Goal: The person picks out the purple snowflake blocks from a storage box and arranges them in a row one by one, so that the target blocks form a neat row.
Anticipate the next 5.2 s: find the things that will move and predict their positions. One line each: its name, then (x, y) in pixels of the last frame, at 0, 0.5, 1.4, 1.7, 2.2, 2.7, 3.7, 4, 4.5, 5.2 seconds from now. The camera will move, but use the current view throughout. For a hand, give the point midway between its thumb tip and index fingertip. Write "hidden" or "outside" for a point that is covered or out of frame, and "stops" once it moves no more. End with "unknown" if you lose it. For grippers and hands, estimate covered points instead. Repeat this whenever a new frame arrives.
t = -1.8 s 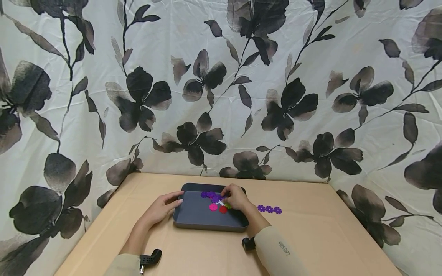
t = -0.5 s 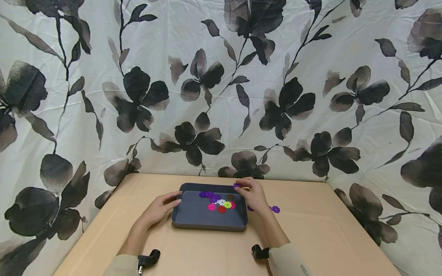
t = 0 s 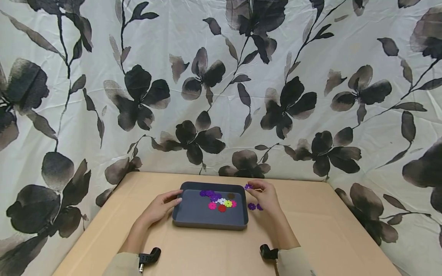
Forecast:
purple snowflake block: (247, 187) (258, 189) (277, 195) (282, 199) (284, 205) (284, 208) stops
right hand: (247, 187) (257, 189) (276, 194) (282, 199) (284, 206) (284, 209) (259, 188) (244, 188) (224, 193) (213, 195)

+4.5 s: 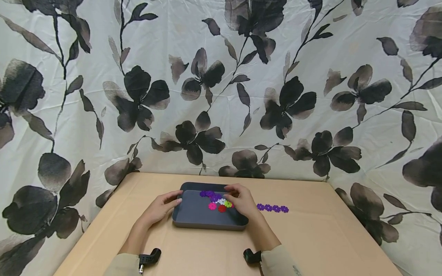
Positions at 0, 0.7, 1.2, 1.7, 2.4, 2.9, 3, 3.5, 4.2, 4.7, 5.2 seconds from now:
purple snowflake block: (213, 199) (213, 199) (213, 199) (213, 198) (213, 198) (213, 198) (213, 198) (220, 192) (245, 183) (263, 180) (276, 182)
right hand: (223, 193) (213, 195) (211, 196) (210, 199) (210, 201) (209, 202) (210, 200) (217, 190) (245, 183) (262, 181) (276, 183)

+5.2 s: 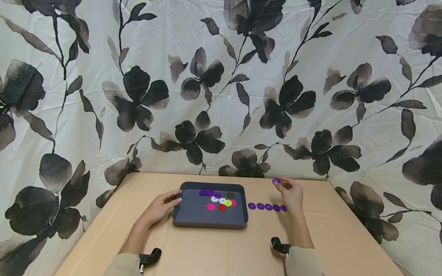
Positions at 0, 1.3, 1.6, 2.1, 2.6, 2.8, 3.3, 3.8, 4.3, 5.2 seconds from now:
purple snowflake block: (276, 181) (293, 203) (293, 206) stops
right hand: (276, 182) (293, 205) (293, 208) (293, 207) (279, 189) (272, 185) (256, 181) (225, 189) (214, 194) (214, 197)

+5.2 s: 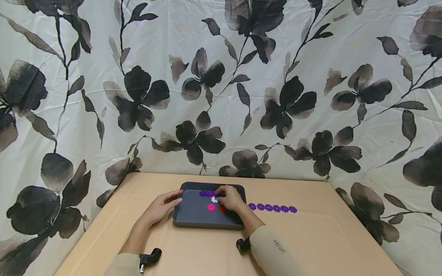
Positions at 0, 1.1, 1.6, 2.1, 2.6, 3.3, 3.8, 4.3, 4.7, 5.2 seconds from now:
purple snowflake block: (216, 195) (216, 195) (220, 192) (233, 187) (254, 181) (279, 179) (285, 186) (291, 191) (294, 195) (299, 203)
right hand: (214, 197) (213, 200) (218, 192) (233, 184) (255, 179) (280, 179) (286, 185) (291, 191) (294, 196) (298, 204)

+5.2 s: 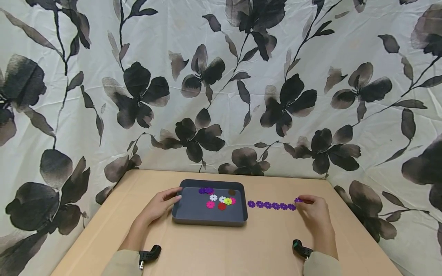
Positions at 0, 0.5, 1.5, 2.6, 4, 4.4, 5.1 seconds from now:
right hand: (297, 202) (300, 208) (283, 182) (225, 182) (207, 196) stops

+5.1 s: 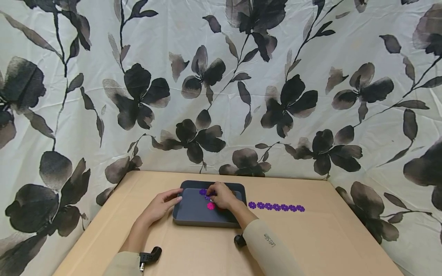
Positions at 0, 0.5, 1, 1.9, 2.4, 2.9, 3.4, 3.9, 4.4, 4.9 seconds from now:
purple snowflake block: (208, 193) (208, 196) (209, 195) (245, 187) (265, 184) (283, 185) (297, 190) (305, 198) (307, 205) (308, 208)
right hand: (207, 198) (207, 199) (209, 195) (245, 188) (265, 185) (285, 186) (299, 190) (306, 199) (309, 205) (311, 208)

